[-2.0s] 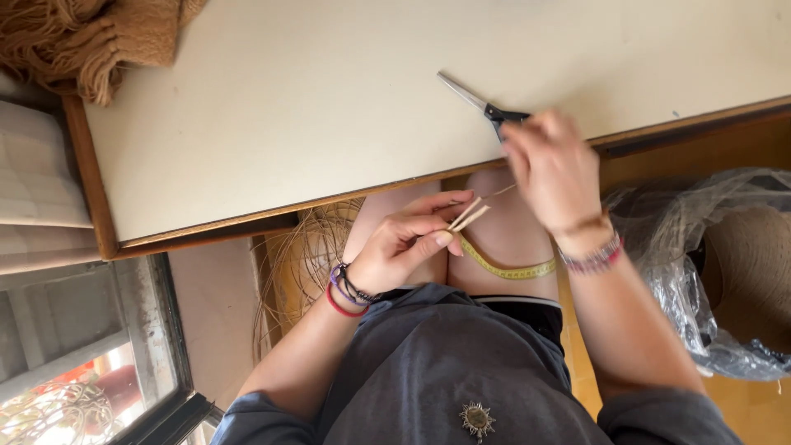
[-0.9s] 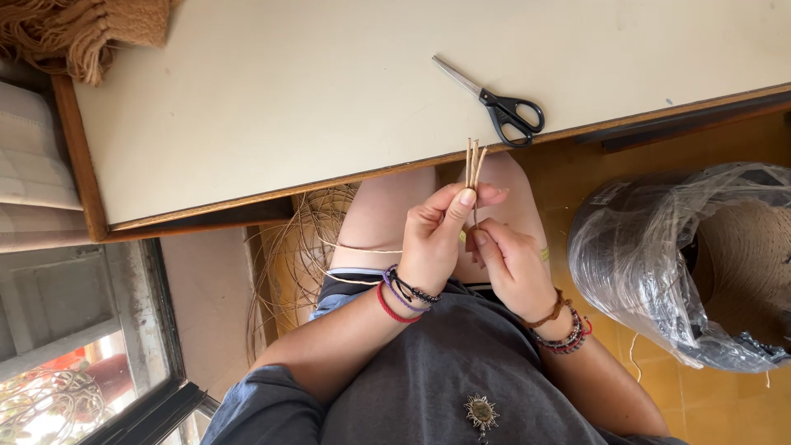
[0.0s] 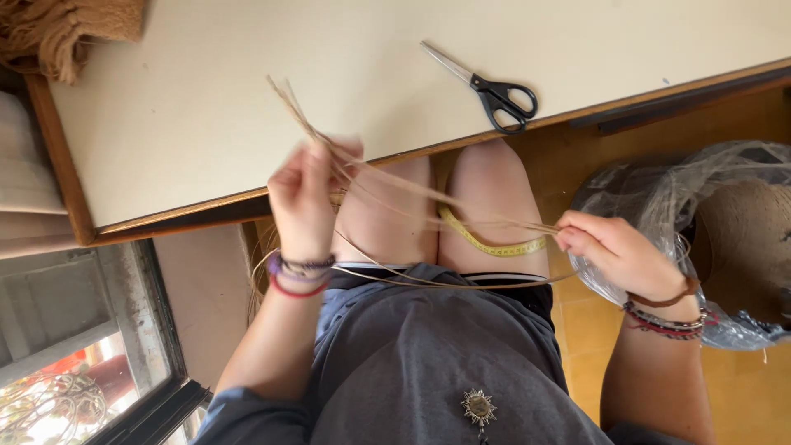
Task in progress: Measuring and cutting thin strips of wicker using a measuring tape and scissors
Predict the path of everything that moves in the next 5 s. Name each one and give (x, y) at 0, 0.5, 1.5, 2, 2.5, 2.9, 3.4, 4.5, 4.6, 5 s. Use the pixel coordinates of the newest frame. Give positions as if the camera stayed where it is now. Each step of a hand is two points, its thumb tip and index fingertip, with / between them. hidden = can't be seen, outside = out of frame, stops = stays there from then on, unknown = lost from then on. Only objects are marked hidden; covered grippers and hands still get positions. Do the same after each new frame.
bundle of thin wicker strips: (414, 192) (365, 236) (477, 170) (479, 197) (495, 222) (484, 227) (467, 188) (467, 212) (463, 230) (480, 229)
left hand: (319, 143)/(353, 149) (457, 249)/(477, 241) (362, 214)/(365, 205) (362, 216)/(378, 202) (438, 233)/(459, 220) (464, 266)/(461, 172) (359, 213)/(361, 206) (382, 228)/(362, 229) (402, 245)/(403, 204) (456, 237)/(445, 241)
right hand: (564, 233)/(567, 252) (542, 237)/(543, 235) (609, 219)/(608, 222) (604, 220)/(595, 223) (549, 234)/(549, 229) (536, 240)/(530, 232) (583, 225)/(586, 226) (566, 225)/(563, 232) (522, 235)/(519, 237) (529, 229)/(504, 207)

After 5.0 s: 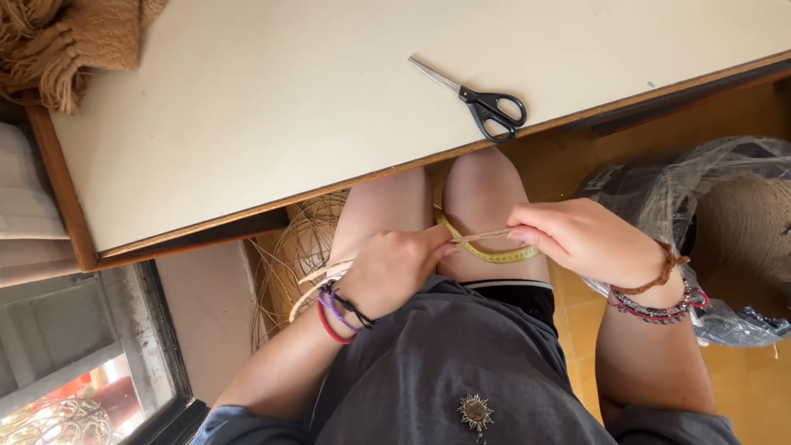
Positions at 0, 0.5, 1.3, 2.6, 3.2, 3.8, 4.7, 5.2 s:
black-handled scissors: (471, 96) (471, 96) (505, 128) (458, 109) (449, 102) stops
bundle of thin wicker strips: (476, 236) (470, 217) (401, 198) (417, 215) (428, 196) (430, 189) (421, 223) (474, 223)
left hand: (452, 245)/(443, 250) (477, 234)/(469, 213) (395, 207)/(403, 218) (416, 224)/(427, 246) (426, 205)/(442, 227) (429, 187)/(453, 180) (326, 186)/(263, 153) (414, 248)/(423, 225)
right hand: (525, 233)/(499, 213) (489, 220)/(458, 203) (514, 174)/(518, 133) (482, 149)/(485, 94) (472, 217)/(486, 194) (447, 233)/(443, 238) (540, 239)/(564, 247) (558, 230)/(553, 234)

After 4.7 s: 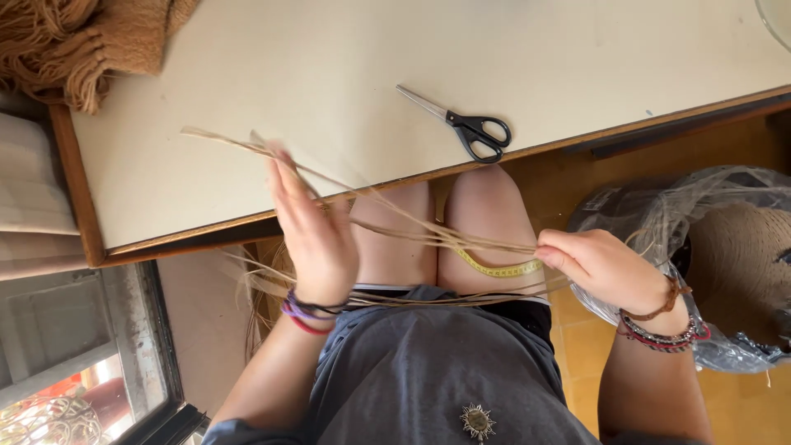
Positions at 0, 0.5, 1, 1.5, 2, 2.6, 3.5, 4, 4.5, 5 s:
bundle of thin wicker strips: (426, 232) (478, 235) (488, 251) (482, 234) (470, 197) (441, 224) (477, 245) (464, 252) (444, 255) (442, 246)
left hand: (338, 192)/(280, 157) (418, 257)/(429, 235) (484, 259)/(477, 238) (450, 270)/(443, 183) (372, 231)/(361, 233) (357, 224)/(346, 232) (450, 256)/(460, 248) (473, 277)/(472, 228) (444, 286)/(440, 217) (376, 259)/(370, 261)
right hand: (540, 254)/(564, 264) (558, 246)/(554, 250) (513, 260)/(493, 245) (549, 244)/(556, 245) (592, 197)/(619, 229) (534, 251)/(533, 251) (498, 256)/(514, 260) (473, 259)/(470, 252) (475, 261)/(462, 250) (510, 254)/(527, 256)

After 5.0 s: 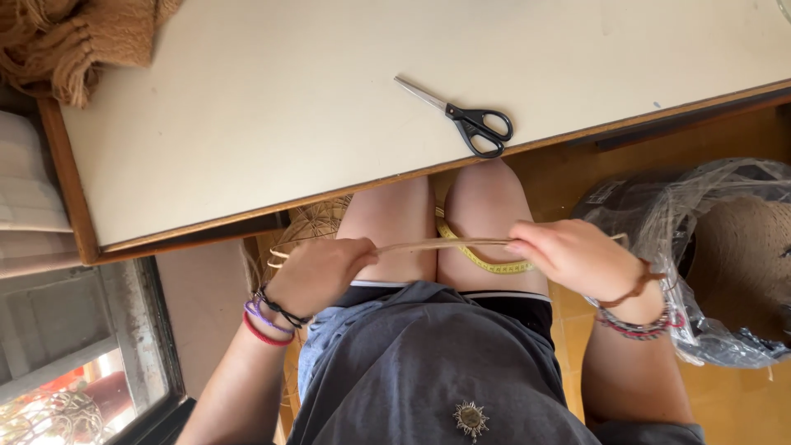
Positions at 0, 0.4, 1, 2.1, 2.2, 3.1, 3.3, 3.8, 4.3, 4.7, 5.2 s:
black-handled scissors: (457, 114) (457, 114) (457, 114) (484, 235) (481, 236) (481, 204) (484, 130) (479, 114) stops
bundle of thin wicker strips: (442, 244) (461, 245) (442, 215) (439, 229) (443, 234) (449, 225) (443, 223) (449, 226) (428, 184) (454, 199) (418, 170)
left hand: (376, 257)/(370, 259) (441, 255)/(424, 261) (434, 226)/(431, 225) (432, 234)/(439, 244) (436, 241)/(440, 249) (444, 235)/(443, 251) (435, 231)/(437, 248) (442, 233)/(445, 247) (430, 188)/(451, 194) (454, 199)/(476, 198) (408, 162)/(431, 171)
right hand: (512, 252)/(529, 254) (508, 248)/(484, 229) (490, 138)/(486, 100) (491, 288)/(469, 254) (483, 290)/(464, 252) (475, 244)/(478, 223) (493, 170)/(507, 120) (499, 139)/(500, 114) (459, 227)/(458, 249) (459, 221)/(456, 247) (457, 228)/(432, 230)

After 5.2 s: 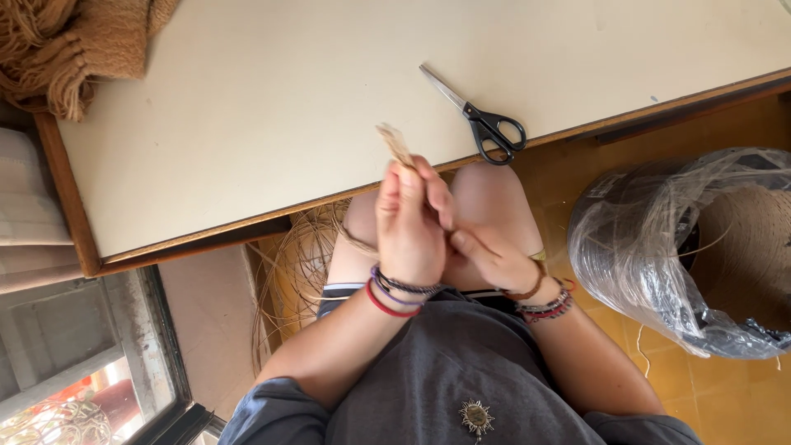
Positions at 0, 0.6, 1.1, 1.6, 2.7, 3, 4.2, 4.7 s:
bundle of thin wicker strips: (414, 173) (471, 227) (460, 214) (475, 245) (486, 261) (473, 221) (453, 227) (446, 224)
left hand: (403, 167)/(426, 175) (454, 237)/(468, 195) (366, 218)/(373, 201) (438, 255)/(454, 245) (481, 274)/(471, 259) (367, 239)/(348, 245) (416, 245)/(395, 242) (376, 234)/(356, 240)
right hand: (456, 229)/(431, 232) (474, 223)/(488, 220) (559, 231)/(573, 236) (521, 244)/(533, 245) (502, 233)/(525, 251) (601, 197)/(614, 240) (535, 202)/(560, 243) (531, 206)/(557, 236)

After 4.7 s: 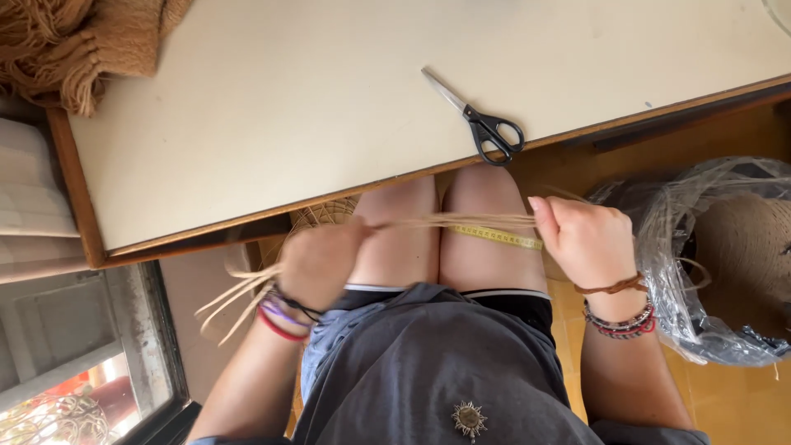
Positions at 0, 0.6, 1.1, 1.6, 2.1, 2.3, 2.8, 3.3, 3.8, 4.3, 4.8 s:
black-handled scissors: (475, 116) (475, 116) (475, 116) (475, 116) (475, 116) (475, 116) (474, 114) (489, 138) (466, 227) (463, 235) (486, 161)
bundle of thin wicker strips: (447, 220) (444, 210) (449, 243) (454, 246) (439, 249) (447, 243) (446, 215) (407, 202) (430, 221) (432, 234) (433, 214)
left hand: (378, 230)/(358, 236) (346, 223)/(328, 230) (413, 249)/(406, 253) (447, 257)/(444, 236) (450, 270)/(449, 214) (447, 260)/(445, 234) (448, 222)/(442, 231) (401, 212)/(405, 229) (426, 232)/(428, 249) (425, 244)/(422, 271) (433, 220)/(427, 250)
right hand: (530, 202)/(556, 232) (554, 236)/(558, 241) (533, 245)/(516, 227) (484, 250)/(469, 241) (457, 253)/(447, 248) (462, 245)/(453, 237) (490, 159)/(490, 136) (510, 171)/(510, 136) (475, 272)/(467, 262) (480, 281)/(457, 268) (490, 218)/(501, 159)

